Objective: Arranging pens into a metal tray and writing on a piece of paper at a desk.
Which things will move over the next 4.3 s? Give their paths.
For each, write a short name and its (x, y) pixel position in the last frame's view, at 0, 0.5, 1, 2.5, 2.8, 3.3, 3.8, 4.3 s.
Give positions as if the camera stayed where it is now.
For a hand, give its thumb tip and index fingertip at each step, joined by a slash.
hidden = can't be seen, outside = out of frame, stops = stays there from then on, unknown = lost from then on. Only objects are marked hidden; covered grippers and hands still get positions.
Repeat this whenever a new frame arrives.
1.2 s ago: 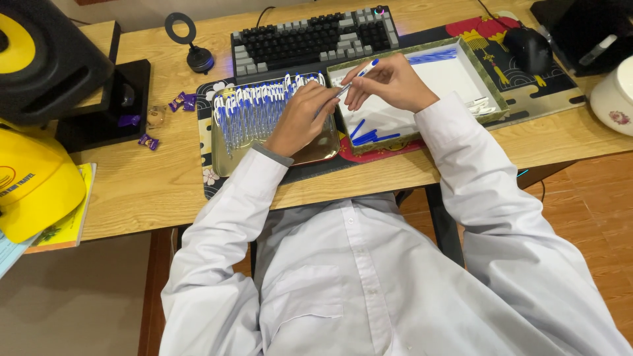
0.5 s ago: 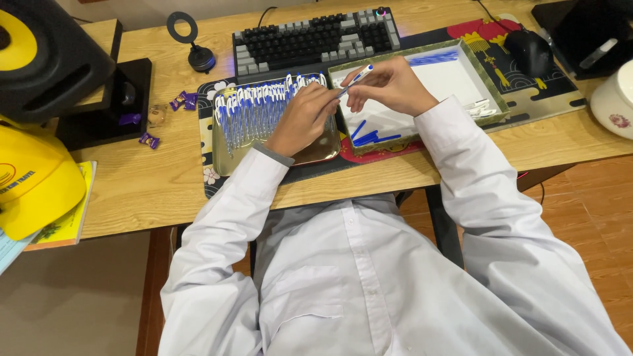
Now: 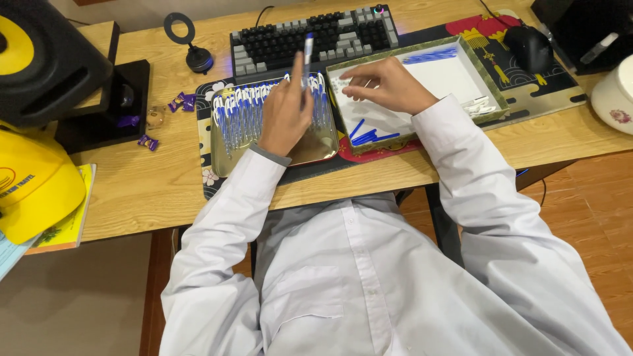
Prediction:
blue and white pen: (307, 62) (273, 93) hidden hidden hidden hidden hidden hidden
clear pen with white end: hidden hidden hidden (345, 76) (318, 55) (309, 47) (318, 52) (328, 56)
left hand: (309, 91)/(300, 54) (289, 108)/(283, 96) (282, 91)/(283, 86) (320, 93)/(323, 71) (299, 81)/(301, 69) (292, 77)/(293, 68) (299, 80)/(304, 77) (302, 83)/(308, 77)
right hand: (344, 93)/(339, 78) (361, 127)/(351, 126) (371, 124)/(359, 124) (353, 75)/(352, 74) (324, 60)/(323, 49) (352, 79)/(350, 75) (357, 37)/(365, 41) (358, 32)/(355, 31)

